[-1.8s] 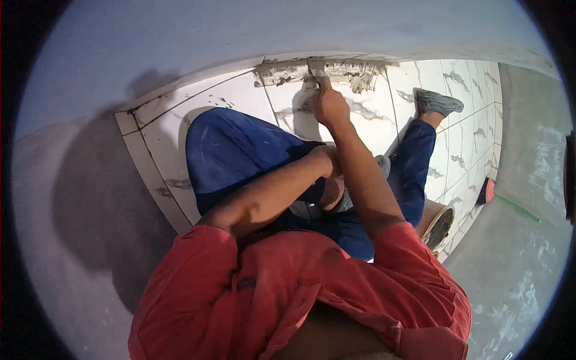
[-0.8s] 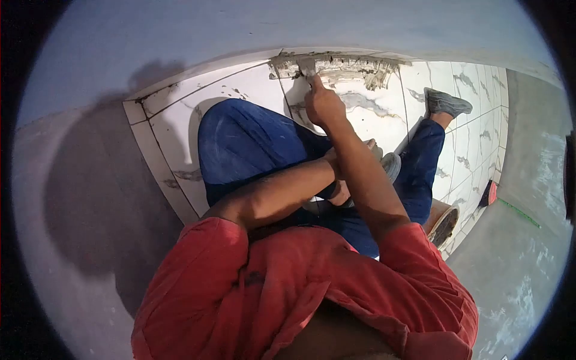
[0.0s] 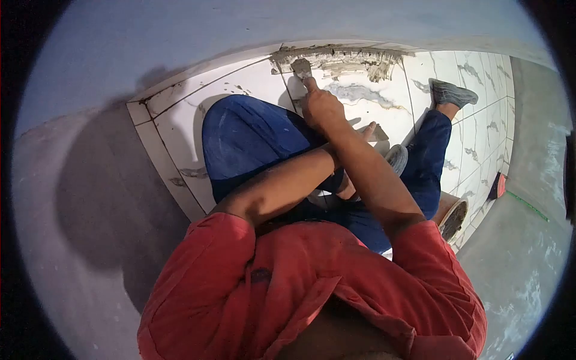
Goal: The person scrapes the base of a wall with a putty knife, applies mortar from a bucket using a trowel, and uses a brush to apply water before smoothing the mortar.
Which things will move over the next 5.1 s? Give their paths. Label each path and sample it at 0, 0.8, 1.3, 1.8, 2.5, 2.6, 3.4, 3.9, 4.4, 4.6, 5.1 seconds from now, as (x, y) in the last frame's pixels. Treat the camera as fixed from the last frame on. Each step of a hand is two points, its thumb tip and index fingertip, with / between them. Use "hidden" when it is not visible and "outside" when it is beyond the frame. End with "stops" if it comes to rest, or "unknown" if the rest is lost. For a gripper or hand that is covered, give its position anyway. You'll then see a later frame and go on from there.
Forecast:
narrow putty knife with dark handle: (305, 75) (405, 72) (404, 72) (403, 68) (419, 79) (435, 98) (413, 274) (380, 274) stops
wide steel putty knife: (374, 135) (375, 135) (375, 134) (375, 133) (375, 128) (383, 124) (468, 234) hidden hidden hidden (432, 221)
left hand: (368, 151)/(375, 124) (363, 151)/(373, 122) (364, 149)/(372, 121) (363, 148)/(371, 119) (363, 143)/(372, 114) (368, 139)/(378, 113) (467, 232)/(473, 230) (452, 213)/(450, 209) (440, 211)/(439, 207) (438, 213)/(437, 209) (435, 219)/(434, 215)
right hand: (307, 97)/(311, 86) (401, 85)/(405, 77) (404, 86)/(407, 79) (404, 80)/(406, 73) (420, 98)/(422, 87) (433, 119)/(437, 105) (410, 270)/(410, 272) (377, 269)/(376, 269) stops

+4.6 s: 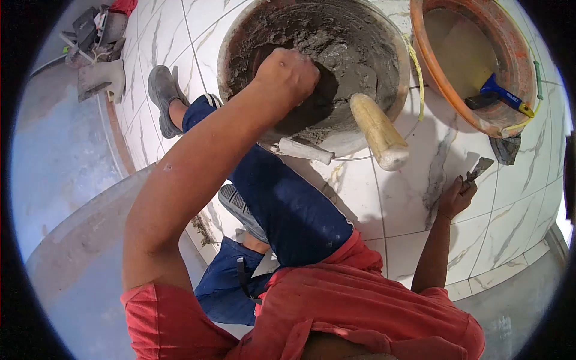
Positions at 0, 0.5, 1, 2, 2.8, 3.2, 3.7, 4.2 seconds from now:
narrow putty knife with dark handle: (475, 173) (474, 171) (474, 169) (472, 174) (174, 181) (176, 172) stops
wide steel putty knife: hidden (324, 95) (323, 96) (150, 187) (184, 180) (184, 174) (188, 167) (192, 172)
left hand: (303, 79)/(299, 81) (307, 99)/(310, 88) (303, 98)/(313, 82) (159, 203)/(150, 184) (188, 179)/(185, 176) (187, 172)/(185, 171) (188, 168)/(191, 164) (194, 174)/(195, 172)
right hand: (460, 178)/(467, 175) (459, 177)/(467, 174) (459, 175)/(466, 173) (457, 183)/(464, 178) (175, 185)/(178, 175) (177, 174)/(180, 164) (173, 176)/(177, 167) (174, 177)/(177, 168)

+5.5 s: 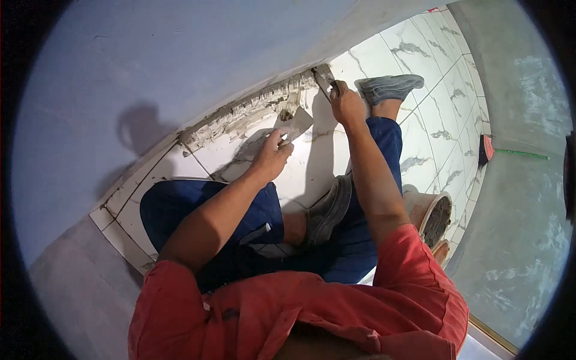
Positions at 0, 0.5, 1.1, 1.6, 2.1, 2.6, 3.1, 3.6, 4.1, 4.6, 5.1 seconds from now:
narrow putty knife with dark handle: (330, 81) (329, 81) (339, 78) (335, 79) (323, 88) (330, 86) (336, 79) (334, 81) (321, 87) (313, 87) (321, 88)
wide steel putty knife: (294, 129) (295, 129) (297, 130) (298, 132) (299, 134) (301, 137) (304, 139) (302, 139) (303, 150) (306, 162) (305, 161)
left hand: (292, 146)/(289, 133) (291, 148)/(287, 135) (291, 149)/(289, 135) (292, 150)/(290, 136) (293, 150)/(292, 136) (295, 152)/(294, 137) (296, 154)/(295, 138) (296, 154)/(295, 138) (297, 165)/(297, 149) (298, 174)/(300, 157) (296, 173)/(299, 157)
right hand: (333, 92)/(338, 88) (334, 96)/(338, 88) (344, 89)/(348, 84) (340, 92)/(344, 85) (325, 104)/(330, 95) (333, 98)/(338, 93) (340, 90)/(345, 86) (339, 93)/(344, 87) (325, 102)/(330, 95) (315, 104)/(323, 96) (325, 101)/(329, 91)

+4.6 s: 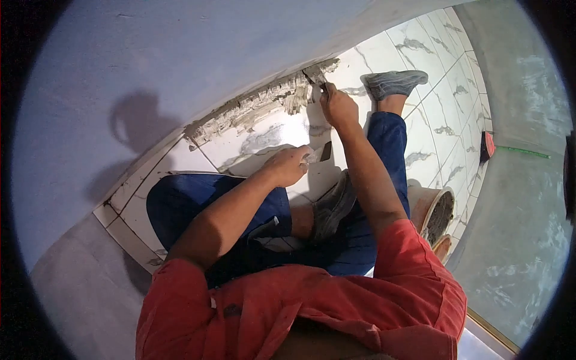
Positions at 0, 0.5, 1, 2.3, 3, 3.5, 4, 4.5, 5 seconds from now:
narrow putty knife with dark handle: (320, 82) (328, 83) (330, 78) (336, 81) (313, 94) (294, 88) (288, 102) (281, 102) (260, 108)
wide steel putty knife: (314, 156) (313, 154) (316, 157) (315, 155) (315, 171) (313, 174) (313, 180) (313, 178) hidden
left hand: (306, 168)/(308, 151) (304, 166)/(306, 151) (306, 169)/(309, 154) (305, 169)/(307, 153) (302, 180)/(306, 168) (302, 181)/(299, 174) (299, 189)/(297, 185) (297, 191)/(307, 181) (297, 197)/(307, 188)
right hand: (323, 99)/(330, 90) (333, 95)/(336, 86) (336, 91)/(342, 85) (343, 88)/(347, 85) (315, 102)/(322, 98) (303, 101)/(310, 99) (295, 116)/(303, 113) (286, 117)/(294, 112) (272, 125)/(278, 119)

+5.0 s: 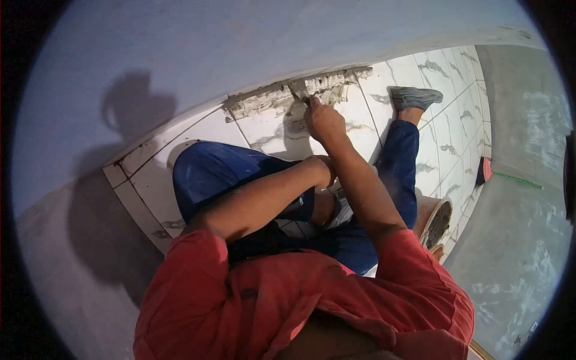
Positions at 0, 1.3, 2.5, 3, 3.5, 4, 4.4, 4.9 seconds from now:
narrow putty knife with dark handle: (303, 95) (333, 105) (358, 84) (355, 85) (355, 84) (361, 90) (368, 90) (378, 80)
left hand: (323, 184)/(331, 177) (328, 186)/(323, 185) (333, 185)/(335, 175) stops
right hand: (313, 112)/(318, 108) (338, 112)/(342, 108) (361, 95)/(365, 90) (356, 97)/(359, 96) (359, 98)/(362, 96) (365, 101)/(368, 98) (372, 98)/(374, 94) (382, 91)/(384, 89)

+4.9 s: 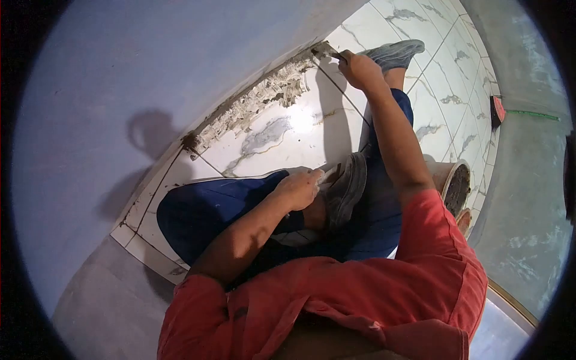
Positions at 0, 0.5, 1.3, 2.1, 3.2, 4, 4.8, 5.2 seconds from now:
narrow putty knife with dark handle: (334, 54) (325, 60) (313, 68) (302, 79) (318, 66) (316, 69) (309, 75) (274, 96)
wide steel putty knife: (327, 175) (325, 174) (325, 175) (325, 175) (325, 175) (326, 175) (326, 174) (313, 183)
left hand: (315, 190)/(317, 175) (314, 189)/(316, 173) (315, 187)/(317, 174) (316, 188)/(315, 175) (315, 186)/(316, 176) (315, 187)/(316, 177) (316, 188)/(315, 176) (305, 200)/(301, 197)
right hand: (342, 64)/(346, 61) (335, 72)/(338, 66) (325, 78)/(329, 76) (312, 87)/(317, 84) (327, 72)/(331, 68) (324, 78)/(328, 72) (315, 82)/(320, 79) (282, 105)/(292, 97)

